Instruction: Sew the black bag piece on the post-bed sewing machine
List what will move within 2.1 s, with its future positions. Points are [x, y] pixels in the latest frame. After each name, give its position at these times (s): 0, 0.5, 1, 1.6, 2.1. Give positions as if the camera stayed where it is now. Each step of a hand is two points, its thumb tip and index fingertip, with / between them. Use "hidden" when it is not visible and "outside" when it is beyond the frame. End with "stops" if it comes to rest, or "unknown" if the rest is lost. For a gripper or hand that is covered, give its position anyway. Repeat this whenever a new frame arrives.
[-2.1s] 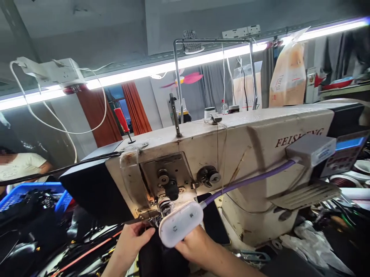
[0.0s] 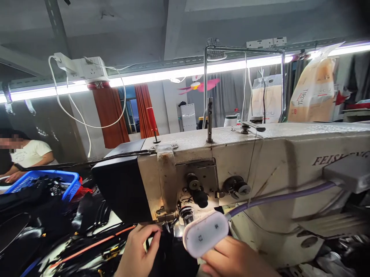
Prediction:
black bag piece: [172, 259] [177, 255] [179, 253] [171, 254] [169, 252]
left hand: [159, 235]/[163, 231] [156, 242]/[167, 234] [160, 245]/[168, 237] [165, 244]/[170, 238] [164, 236]/[165, 238]

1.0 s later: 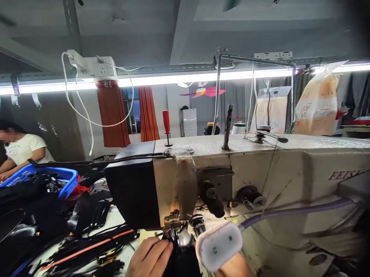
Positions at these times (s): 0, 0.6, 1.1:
black bag piece: [183, 263] [173, 263] [171, 261]
left hand: [163, 253]/[171, 245] [167, 251]/[172, 246] [166, 243]/[167, 246]
right hand: [189, 256]/[184, 245] [185, 264]/[179, 255] [182, 267]/[179, 261]

